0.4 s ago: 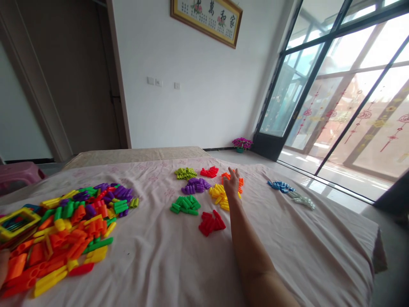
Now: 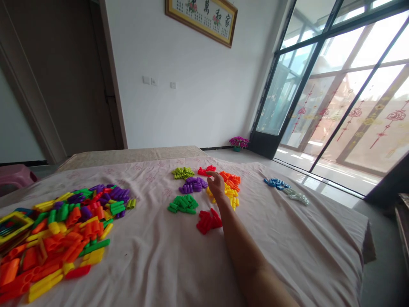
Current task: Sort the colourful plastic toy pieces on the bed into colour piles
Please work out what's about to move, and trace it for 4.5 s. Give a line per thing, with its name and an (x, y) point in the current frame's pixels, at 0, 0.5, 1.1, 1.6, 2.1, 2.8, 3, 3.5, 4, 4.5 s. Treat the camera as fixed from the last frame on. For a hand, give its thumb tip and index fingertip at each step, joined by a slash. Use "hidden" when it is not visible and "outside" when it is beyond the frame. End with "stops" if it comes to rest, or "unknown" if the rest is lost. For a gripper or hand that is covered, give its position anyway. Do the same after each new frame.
wide yellow tube piece: (93, 258) (93, 258) (89, 257) (181, 187) hidden hidden hidden hidden hidden hidden
red tube piece: (78, 272) (78, 272) (78, 272) (78, 272) (78, 272) (90, 264) (94, 273) (104, 263) (197, 171) hidden
right hand: (210, 179)/(206, 173) (143, 227)/(134, 224) (94, 262)/(95, 256) (185, 189)/(180, 186) (221, 179)/(220, 177) (104, 275)/(94, 278) (108, 263)/(111, 262) (120, 257)/(116, 258) (202, 174)/(200, 173) (176, 185)/(171, 180)

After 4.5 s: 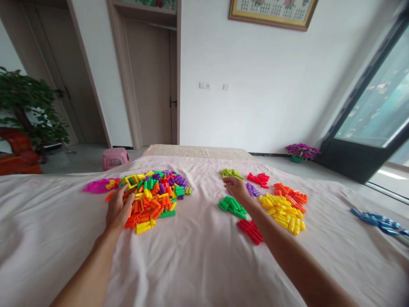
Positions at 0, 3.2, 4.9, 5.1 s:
lime green tube piece: (188, 191) (188, 191) (224, 173) hidden
right hand: (227, 186)/(223, 180) (290, 187)/(288, 183) (226, 175)/(226, 169) (211, 185)/(206, 179)

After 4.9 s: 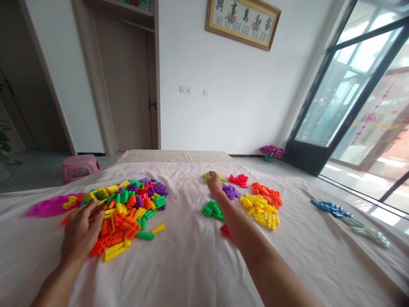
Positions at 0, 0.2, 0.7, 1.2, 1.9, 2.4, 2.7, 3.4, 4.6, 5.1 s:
green multi-tube piece: (160, 202) (160, 202) (161, 203) (179, 200) (202, 199) stops
purple tube piece: hidden hidden hidden (163, 205) (163, 205) (163, 205) (163, 210) (219, 183) hidden hidden
single yellow tube piece: (158, 229) (158, 229) (158, 229) (158, 229) (158, 229) (158, 229) (158, 229) (158, 229) (173, 205) (236, 193)
right hand: (209, 179)/(208, 173) (194, 190)/(189, 184) (159, 209)/(160, 198) (177, 205)/(178, 195) (205, 196)/(198, 194) (169, 209)/(160, 202) (162, 215)/(159, 208) (218, 185)/(220, 179) (178, 208)/(175, 205) (240, 196)/(239, 194)

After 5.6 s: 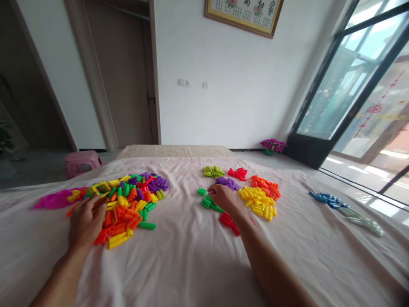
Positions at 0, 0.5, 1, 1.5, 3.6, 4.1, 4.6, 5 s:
green multi-tube piece: (150, 206) (150, 206) (152, 210) (181, 195) hidden hidden hidden hidden
lime green tube piece: (160, 194) (160, 194) (160, 194) (160, 194) (209, 168) hidden hidden hidden
long green tube piece: (147, 226) (147, 226) (147, 226) (147, 226) (147, 226) (147, 226) (149, 222) (160, 206)
right hand: (212, 193)/(209, 193) (154, 213)/(150, 203) (154, 217)/(154, 206) (181, 199)/(180, 191) (211, 171)/(211, 165) (167, 197)/(164, 195) (153, 224)/(151, 223) (164, 209)/(161, 209)

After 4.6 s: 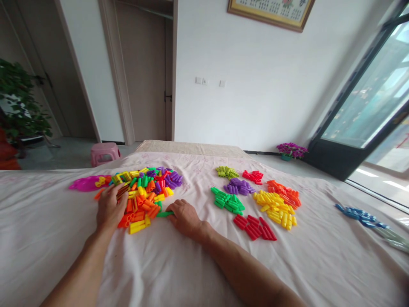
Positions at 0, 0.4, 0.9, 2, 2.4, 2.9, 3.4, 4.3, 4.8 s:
long green tube piece: (165, 214) (176, 201) (181, 197) (182, 196) (176, 203) hidden hidden hidden hidden
left hand: (126, 191)/(125, 183) (126, 191)/(125, 184) (123, 191)/(121, 184) (171, 203)/(174, 202) (174, 208)/(170, 206) (121, 187)/(125, 179) (113, 194)/(115, 190) (115, 193)/(117, 190) (128, 185)/(128, 183)
right hand: (169, 217)/(167, 215) (180, 203)/(177, 203) (183, 202)/(181, 198) (186, 194)/(182, 195) (173, 204)/(174, 203) (220, 189)/(217, 192) (212, 186)/(208, 187) (167, 205)/(168, 209) (169, 209)/(169, 214)

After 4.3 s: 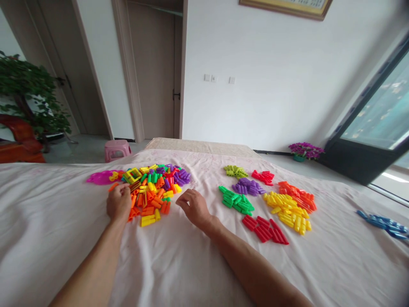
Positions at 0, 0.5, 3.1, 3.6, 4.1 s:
left hand: (127, 188)/(129, 185) (139, 181)/(139, 178) unknown
right hand: (176, 201)/(177, 205) (178, 205)/(178, 211) (121, 302)/outside (180, 230)/(180, 213) (165, 218)/(161, 207)

